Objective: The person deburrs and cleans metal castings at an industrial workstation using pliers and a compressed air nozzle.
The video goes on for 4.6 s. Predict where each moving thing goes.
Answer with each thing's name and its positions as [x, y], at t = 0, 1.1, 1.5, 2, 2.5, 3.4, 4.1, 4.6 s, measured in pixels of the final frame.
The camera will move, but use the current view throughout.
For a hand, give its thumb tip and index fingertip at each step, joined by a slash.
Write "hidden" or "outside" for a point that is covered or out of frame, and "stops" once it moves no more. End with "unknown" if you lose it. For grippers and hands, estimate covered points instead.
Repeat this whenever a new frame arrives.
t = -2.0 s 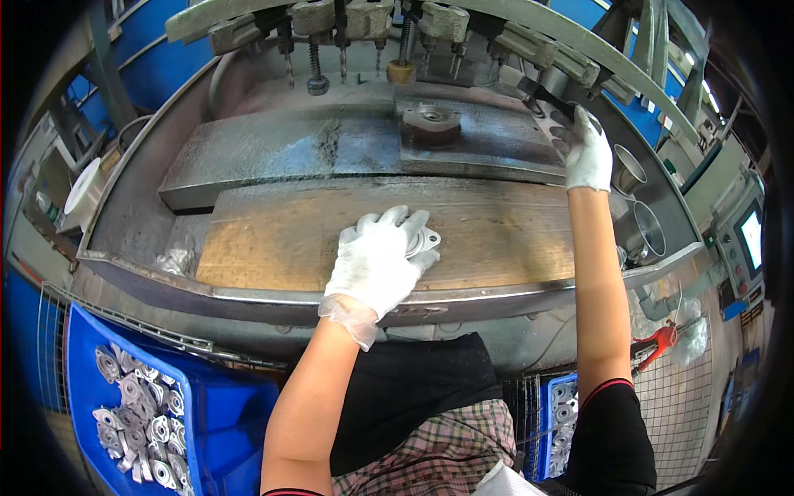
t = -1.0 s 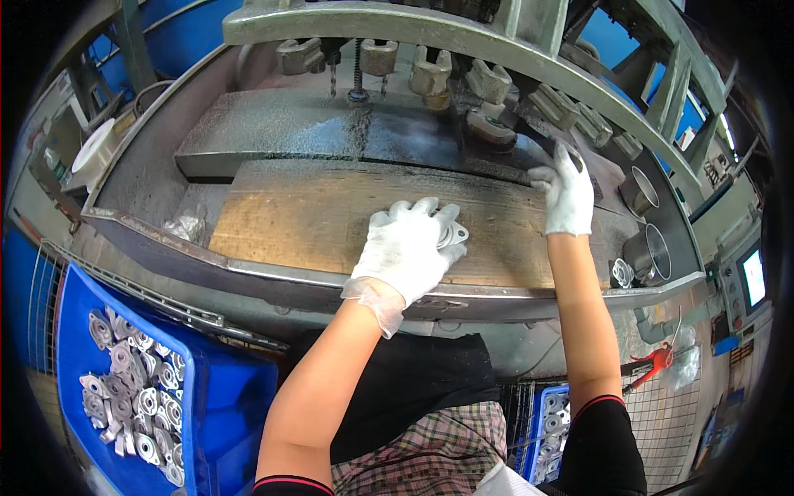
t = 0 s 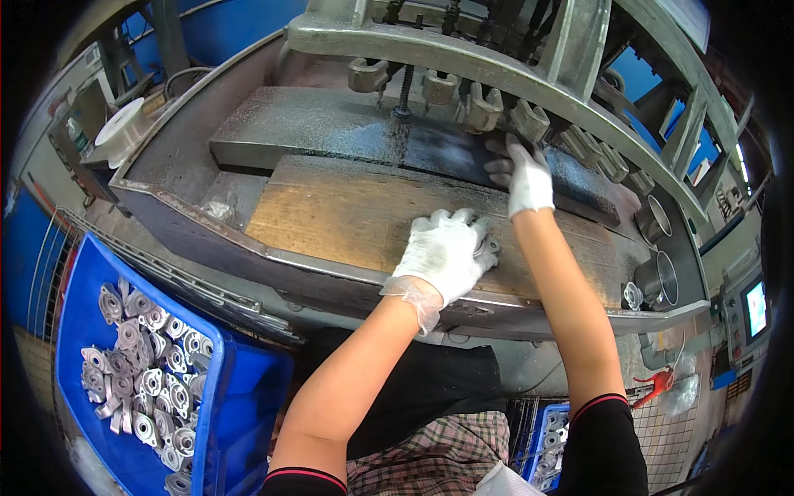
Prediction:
silver metal flange casting: [484, 246] [484, 245] [465, 237] [513, 194] [516, 198] [423, 351] [380, 338] [381, 337]
red air blow gun: [659, 383] [659, 383] [659, 383] [659, 383] [659, 383] [670, 365] [450, 376] [443, 374]
dark-handled brush: [499, 140] [536, 159] [675, 264] [662, 291] stops
left hand: [488, 255]/[481, 224] [494, 260]/[486, 222] [476, 259]/[468, 214] [528, 224]/[524, 162] [528, 227]/[524, 174] [396, 324]/[435, 332] [357, 328]/[376, 323] [394, 356]/[387, 338]
right hand: [512, 138]/[510, 135] [545, 163]/[543, 155] [680, 278]/[683, 268] [679, 344]/[689, 327] [681, 375]/[683, 366] [666, 377]/[660, 370] [453, 388]/[461, 377] [447, 386]/[457, 378]

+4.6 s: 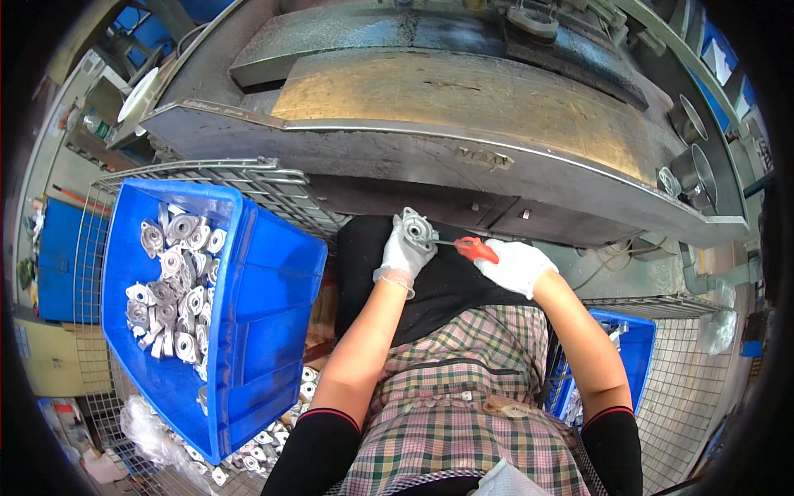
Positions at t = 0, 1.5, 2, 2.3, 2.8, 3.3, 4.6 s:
red air blow gun: [474, 249] [481, 249] [472, 251] [461, 226] stops
left hand: [432, 247]/[425, 231] [406, 219]/[425, 210] [434, 248]/[427, 228] [436, 251]/[430, 228] [435, 249]/[430, 228] [434, 250]/[427, 227] [407, 223]/[423, 210]
right hand: [479, 263]/[490, 259] [483, 264]/[494, 259] [477, 264]/[488, 260] [466, 240]/[477, 238] stops

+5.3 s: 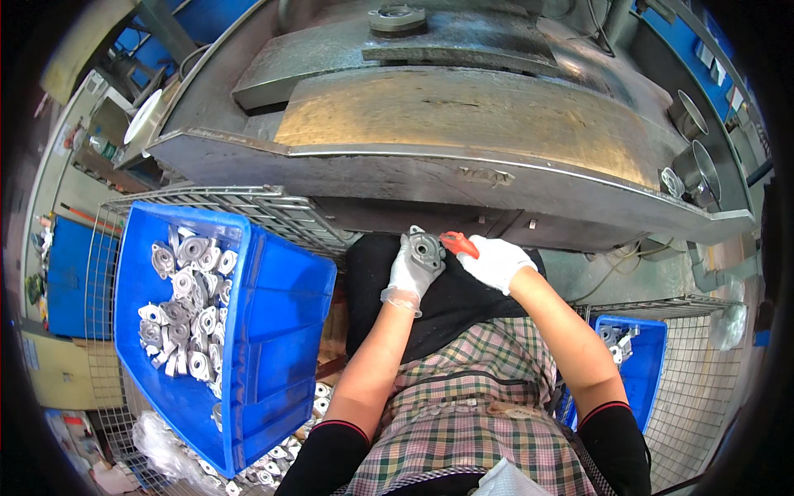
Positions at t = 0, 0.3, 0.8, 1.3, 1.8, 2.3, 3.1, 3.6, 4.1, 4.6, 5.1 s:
silver metal flange casting: [424, 249] [417, 249] [423, 247] [423, 248] [431, 252] [479, 262] [571, 323] [648, 339] hidden hidden hidden
silver metal flange casting: [397, 16] [397, 16] [397, 16] [397, 16] [397, 16] [397, 16] [397, 16] [397, 16] [397, 16] [380, 18] [412, 19]
red air blow gun: [458, 244] [468, 266] [480, 273] [489, 268] [559, 271] [721, 295] [712, 293] stops
left hand: [441, 264]/[430, 243] [411, 243]/[428, 235] [400, 235]/[425, 231] [403, 233]/[428, 231] [406, 236]/[435, 237] [453, 238]/[490, 243] [556, 296]/[556, 291] [561, 254]/[557, 230] [259, 226]/[273, 186] [224, 333]/[226, 327] [253, 290]/[254, 276]
right hand: [461, 256]/[473, 252] [477, 278]/[489, 272] [486, 286]/[496, 279] [493, 282]/[503, 277] [554, 289]/[560, 274] [712, 292]/[717, 291] [587, 328]/[587, 309] [647, 334]/[646, 329] [564, 157]/[554, 144] [406, 19]/[408, 9] [446, 18]/[443, 10]

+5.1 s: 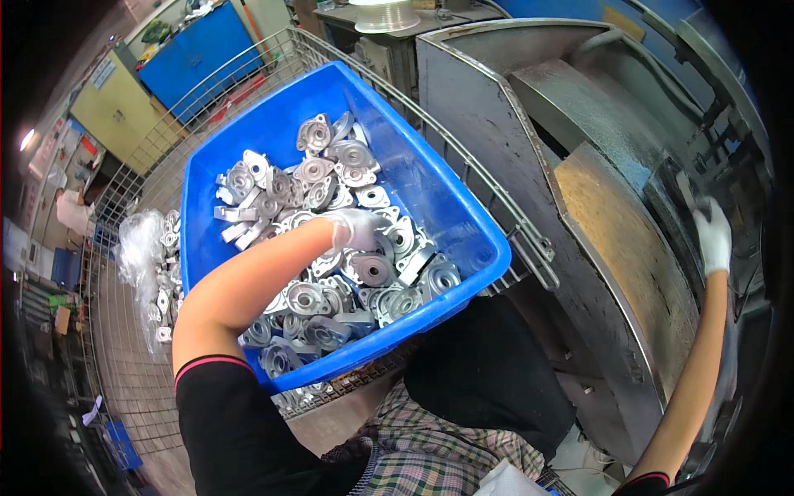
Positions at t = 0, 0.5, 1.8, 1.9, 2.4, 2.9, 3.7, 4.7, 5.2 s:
silver metal flange casting: [687, 195] [664, 320] [682, 335] [682, 335] [682, 335] [682, 335] [682, 335] [656, 366] [541, 352]
left hand: [380, 245]/[387, 231] [365, 241]/[373, 232] [665, 173]/[667, 169] [675, 201]/[675, 197] [665, 164]/[663, 157] [662, 163]/[663, 157] [684, 242]/[677, 212] [668, 329]/[674, 340] [547, 319]/[559, 341]
right hand: [699, 214]/[701, 204] [666, 349]/[670, 337] [684, 361]/[686, 352] [685, 360]/[686, 352] [682, 358]/[685, 353] [682, 361]/[685, 355] [683, 357]/[684, 350] [692, 359]/[694, 349] unknown

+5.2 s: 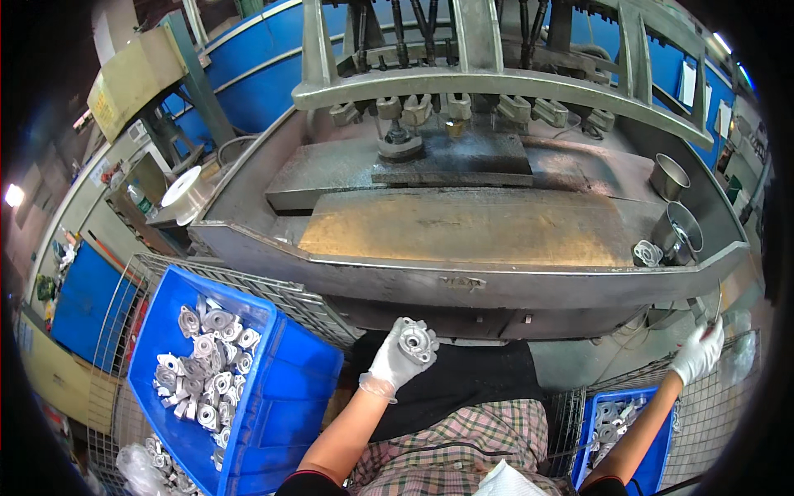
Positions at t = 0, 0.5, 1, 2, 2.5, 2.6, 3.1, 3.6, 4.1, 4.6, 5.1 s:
red air blow gun: [712, 330] [710, 329] [496, 359] [478, 351] [461, 337] [454, 333] [455, 331] [446, 331] [466, 349] [471, 350] [475, 346]
left hand: [398, 319]/[420, 323] [410, 319]/[414, 328] [406, 320]/[415, 323] [406, 322]/[417, 322] [403, 320]/[418, 318] [398, 325]/[410, 320] [429, 351]/[424, 334] [388, 329]/[398, 322] [399, 317]/[410, 319] [405, 321]/[419, 321] [403, 322]/[417, 321]
right hand: [705, 322]/[717, 314] [707, 338]/[706, 333] [498, 369]/[505, 371] [476, 362]/[487, 368] [459, 348]/[469, 356] [454, 344]/[464, 349] [453, 343]/[464, 350] [445, 343]/[456, 347] [468, 360]/[480, 359] [476, 361]/[486, 360] [475, 356]/[487, 356]

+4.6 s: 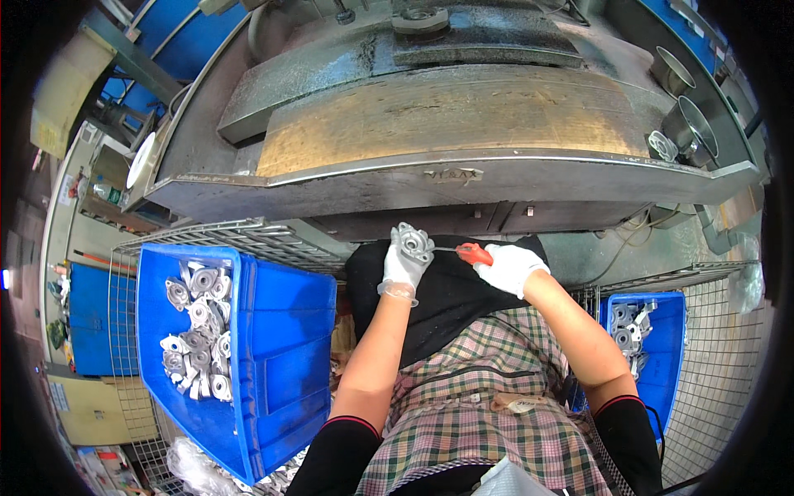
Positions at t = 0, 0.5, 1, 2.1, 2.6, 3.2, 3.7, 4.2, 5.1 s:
silver metal flange casting: [414, 243] [409, 248] [401, 134] [419, 102] [419, 118] [419, 118] [424, 117] [433, 119] [436, 118]
red air blow gun: [473, 254] [477, 250] [708, 217] [721, 263] stops
dark-handled brush: [698, 141] [698, 141] [698, 141] [699, 153] [711, 137] [721, 141] [717, 164] [588, 24] outside
left hand: [393, 229]/[408, 227] [390, 232]/[406, 228] [406, 131]/[400, 104] [425, 112]/[426, 78] [426, 134]/[426, 100] [427, 134]/[427, 98] [434, 134]/[428, 100] [442, 135]/[434, 99] [445, 133]/[438, 99]
right hand: [480, 267]/[490, 263] [479, 263]/[491, 261] [690, 223]/[694, 209] [693, 152]/[700, 139] [706, 124]/[703, 122] [729, 145]/[724, 137] [739, 194]/[737, 185] [626, 42]/[621, 40] outside

